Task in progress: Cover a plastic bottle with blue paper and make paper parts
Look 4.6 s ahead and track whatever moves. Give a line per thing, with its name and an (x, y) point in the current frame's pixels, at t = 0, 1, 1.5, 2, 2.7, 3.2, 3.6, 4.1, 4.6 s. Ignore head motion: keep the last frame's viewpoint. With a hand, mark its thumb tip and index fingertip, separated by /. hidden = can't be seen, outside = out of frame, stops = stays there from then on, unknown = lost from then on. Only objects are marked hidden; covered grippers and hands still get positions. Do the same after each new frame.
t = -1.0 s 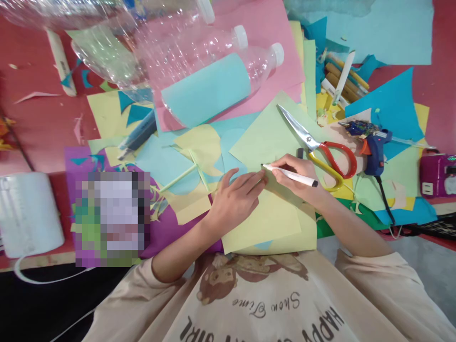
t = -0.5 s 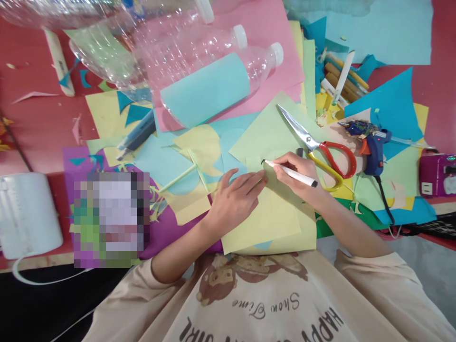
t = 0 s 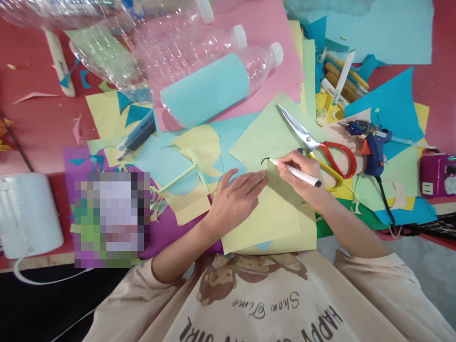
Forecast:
white marker pen: (295, 172) (303, 174) (287, 172) (275, 175) (275, 175) (275, 172) (278, 170) (283, 170) (287, 173)
right hand: (277, 168)/(278, 170) (284, 168)/(289, 176) (273, 172)/(269, 167) (263, 179)/(257, 171) (262, 179)/(254, 171) (264, 176)/(257, 169) (268, 173)/(262, 167) (271, 172)/(267, 167) (272, 173)/(271, 172)

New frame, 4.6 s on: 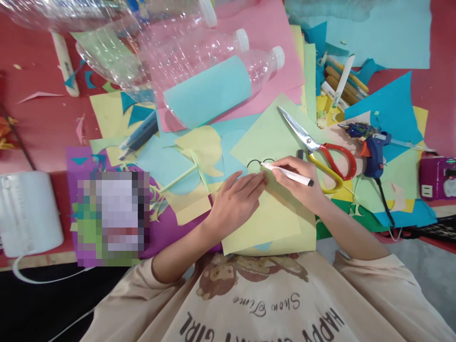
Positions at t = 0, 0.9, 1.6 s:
white marker pen: (288, 174) (334, 164) (321, 149)
left hand: (253, 192)/(268, 182) (252, 192)/(267, 182) (256, 174)/(265, 174)
right hand: (273, 173)/(272, 173) (318, 153)/(309, 142) (295, 164)/(302, 148)

